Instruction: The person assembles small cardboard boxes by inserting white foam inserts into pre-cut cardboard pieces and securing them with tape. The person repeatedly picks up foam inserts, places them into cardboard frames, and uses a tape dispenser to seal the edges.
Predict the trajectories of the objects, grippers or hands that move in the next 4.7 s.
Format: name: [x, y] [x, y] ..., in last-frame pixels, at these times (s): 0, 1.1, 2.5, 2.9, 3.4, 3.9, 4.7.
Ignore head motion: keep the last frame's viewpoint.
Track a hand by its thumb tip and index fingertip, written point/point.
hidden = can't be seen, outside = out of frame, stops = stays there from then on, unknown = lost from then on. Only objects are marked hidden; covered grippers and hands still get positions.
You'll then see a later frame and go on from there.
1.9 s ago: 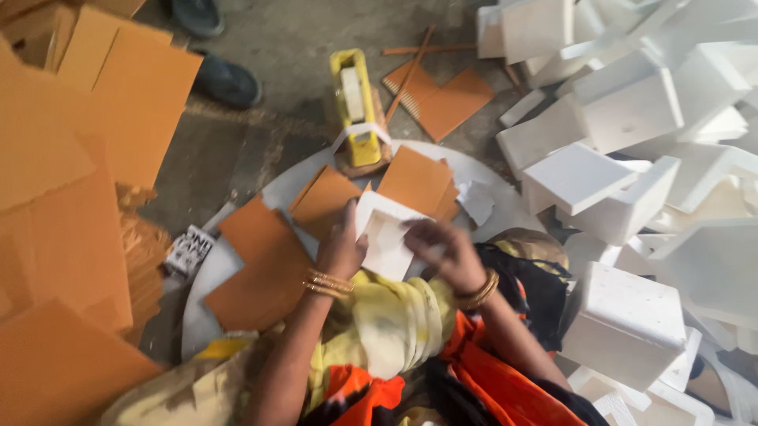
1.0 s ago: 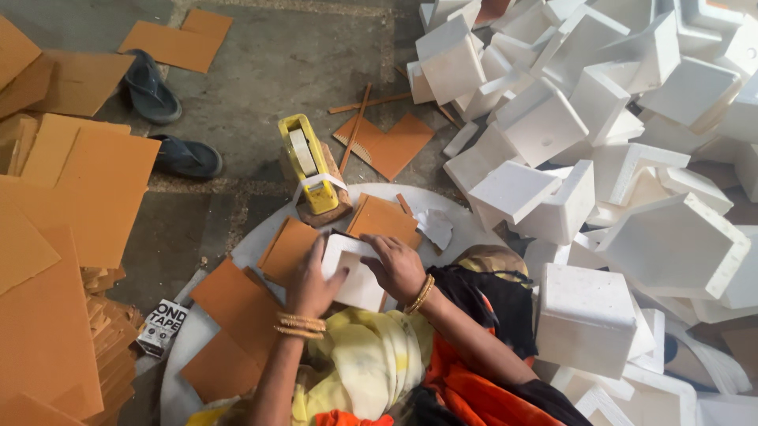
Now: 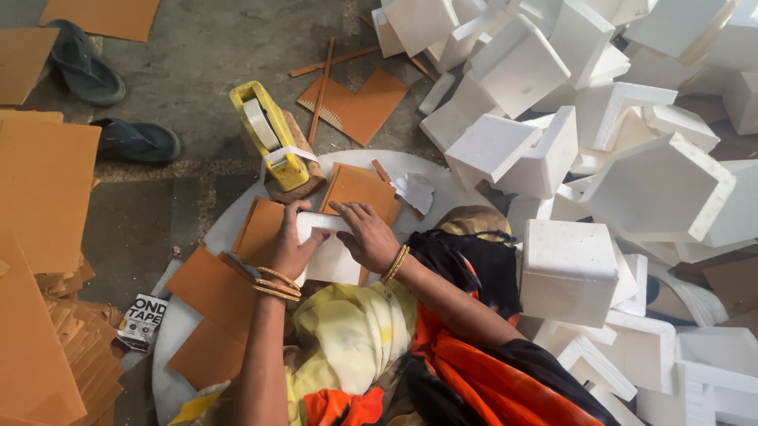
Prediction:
white foam corner insert: [329, 246] [338, 246] [342, 248] [344, 243] [339, 227] [344, 205] [336, 202]
L-shaped brown cardboard piece with torn patch: [354, 109] [354, 109] [366, 102] [415, 80] [335, 232] [340, 228] [346, 226]
long thin cardboard strip: [321, 91] [321, 91] [321, 91] [488, 32] [443, 119] stops
left hand: [327, 233]/[308, 204] [327, 230]/[305, 211] [330, 242]/[309, 220] [333, 229]/[311, 211] [329, 210]/[313, 194] [340, 212]/[314, 192] [329, 205]/[306, 193]
right hand: [342, 239]/[332, 202] [374, 157]/[378, 131] [367, 145]/[361, 86] [478, 76]/[437, 75] [361, 283]/[376, 210] [344, 278]/[349, 224] [350, 281]/[341, 236]

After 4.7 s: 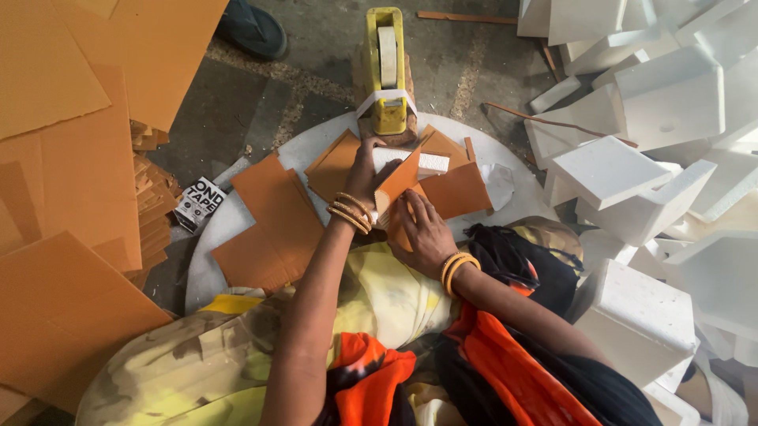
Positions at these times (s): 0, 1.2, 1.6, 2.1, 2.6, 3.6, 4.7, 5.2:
white foam corner insert: [409, 163] [410, 166] [413, 174] [392, 170] [411, 168] [379, 158] [385, 151] [389, 154]
L-shaped brown cardboard piece with torn patch: [429, 193] [422, 207] [404, 224] [402, 213] [409, 204] [395, 185] [390, 194] [394, 198]
left hand: [401, 163]/[382, 143] [403, 165]/[384, 145] [406, 165]/[386, 144] [415, 178]/[387, 150] [407, 169]/[387, 150] [376, 166]/[355, 149] [382, 162]/[361, 148] [382, 166]/[365, 150]
right hand: [393, 244]/[402, 198] [423, 213]/[471, 170] [429, 205]/[440, 180] [406, 180]/[401, 155] [408, 223]/[414, 193] [362, 234]/[367, 179] [399, 177]/[397, 180] [395, 167]/[404, 175]

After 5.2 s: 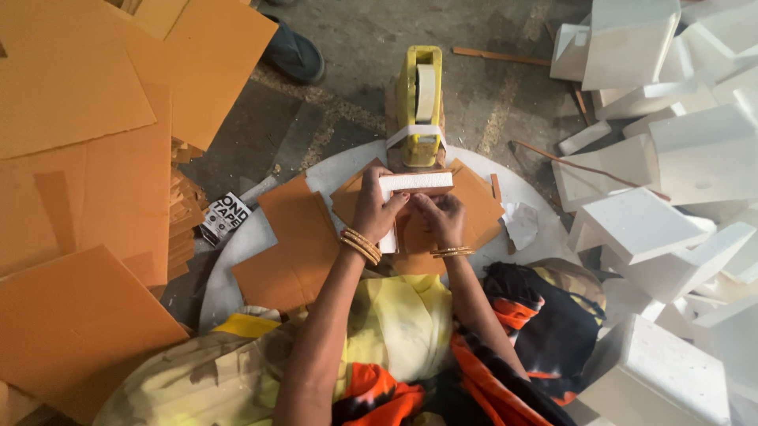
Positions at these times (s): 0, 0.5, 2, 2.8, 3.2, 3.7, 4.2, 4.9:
white foam corner insert: [412, 182] [414, 181] [425, 230] [406, 185] [405, 182] [410, 186] [413, 179] [416, 178]
L-shaped brown cardboard piece with torn patch: [415, 227] [417, 221] [423, 251] [420, 217] [412, 226] stops
folded brown cardboard corner shell: [417, 172] [418, 171] [423, 206] [391, 180] hidden hidden hidden hidden
left hand: [405, 194]/[389, 177] [404, 193]/[389, 173] [411, 239]/[404, 212] [380, 218]/[358, 194] [409, 213]/[378, 174] [401, 196]/[400, 173] [403, 188]/[391, 162] [407, 190]/[401, 168]
right hand: [418, 196]/[425, 204] [436, 190]/[448, 159] [433, 205]/[439, 163] [440, 211]/[444, 194] [429, 199]/[434, 177] [422, 201]/[422, 175] [430, 145]/[430, 154] [417, 192]/[425, 197]

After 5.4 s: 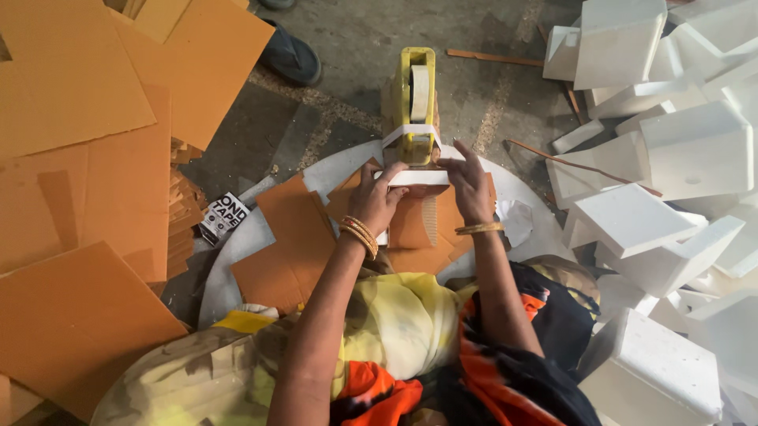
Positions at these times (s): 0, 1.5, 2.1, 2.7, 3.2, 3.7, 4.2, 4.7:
white foam corner insert: [415, 179] [420, 240] [402, 174] [407, 187] [408, 186] [413, 175] [414, 178] [412, 181]
L-shaped brown cardboard piece with torn patch: [412, 218] [413, 253] [409, 219] [404, 226] [405, 223] [406, 220] [411, 220] [412, 220]
folded brown cardboard corner shell: hidden [411, 211] [366, 230] hidden hidden hidden hidden hidden
left hand: [405, 190]/[403, 166] [399, 245]/[408, 223] [391, 237]/[365, 212] [408, 199]/[395, 178] [401, 191]/[393, 173] [412, 181]/[398, 168] [409, 187]/[398, 170] [403, 190]/[397, 171]
right hand: [447, 168]/[453, 138] [420, 187]/[435, 154] [436, 198]/[442, 175] [423, 206]/[426, 183] [415, 124]/[416, 131] [417, 205]/[415, 206] [415, 191]/[433, 189] [434, 157]/[443, 127]

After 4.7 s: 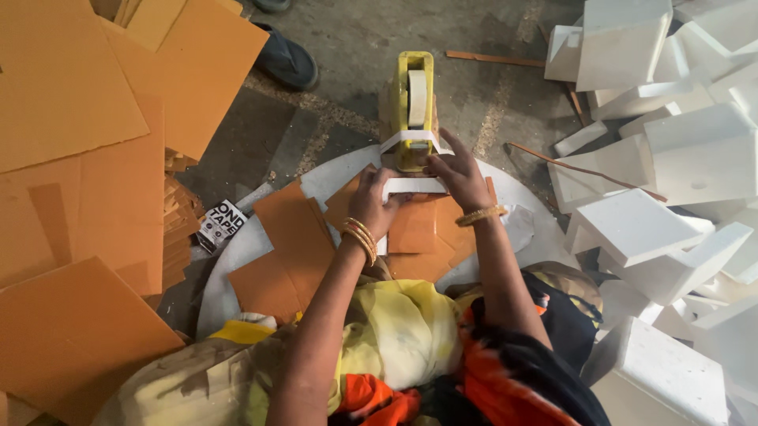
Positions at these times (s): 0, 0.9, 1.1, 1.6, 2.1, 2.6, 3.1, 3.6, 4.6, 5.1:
white foam corner insert: [411, 186] [421, 244] [420, 241] [386, 188] [404, 181] hidden hidden hidden hidden hidden
L-shaped brown cardboard piece with torn patch: [412, 225] [417, 257] [417, 254] [392, 225] [414, 220] hidden hidden hidden hidden hidden
folded brown cardboard corner shell: hidden [414, 215] [412, 213] [365, 192] [380, 191] [423, 238] [424, 251] [424, 231] [425, 227] [434, 228]
left hand: [402, 195]/[396, 176] [404, 253]/[405, 230] [403, 251]/[403, 227] [359, 219]/[340, 205] [390, 229]/[361, 199] [395, 239]/[383, 213] [395, 239]/[392, 220] [405, 211]/[404, 192] [422, 214]/[410, 187] [422, 225]/[411, 189]
right hand: [434, 161]/[443, 130] [423, 206]/[439, 162] [415, 185]/[437, 151] [425, 222]/[428, 198] [440, 204]/[441, 177] [410, 291]/[396, 274] [437, 133]/[433, 133] [431, 205]/[425, 201] [434, 222]/[449, 173] [420, 159]/[433, 123]

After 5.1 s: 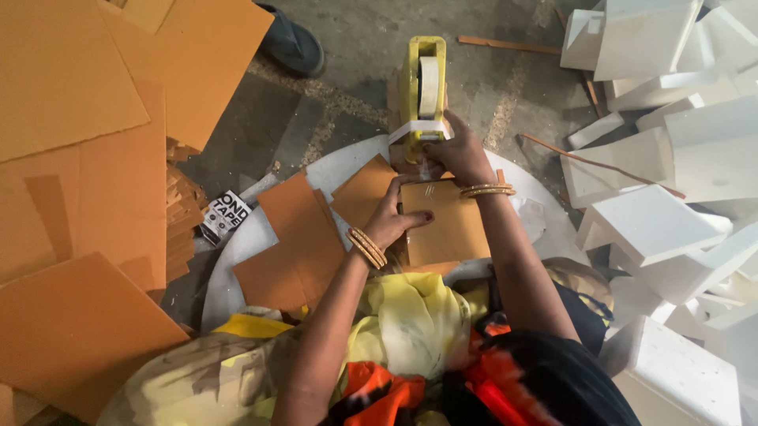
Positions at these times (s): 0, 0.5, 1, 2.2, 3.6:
folded brown cardboard corner shell: [442, 221] [443, 235] [444, 247] [447, 250] hidden
left hand: [429, 218]/[418, 181] [427, 234]/[416, 198] [432, 253]/[422, 216] [432, 291]/[418, 225] [375, 252]/[375, 229]
right hand: [428, 150]/[442, 113] [424, 164]/[441, 118] [430, 185]/[445, 131] [443, 203]/[449, 179] outside

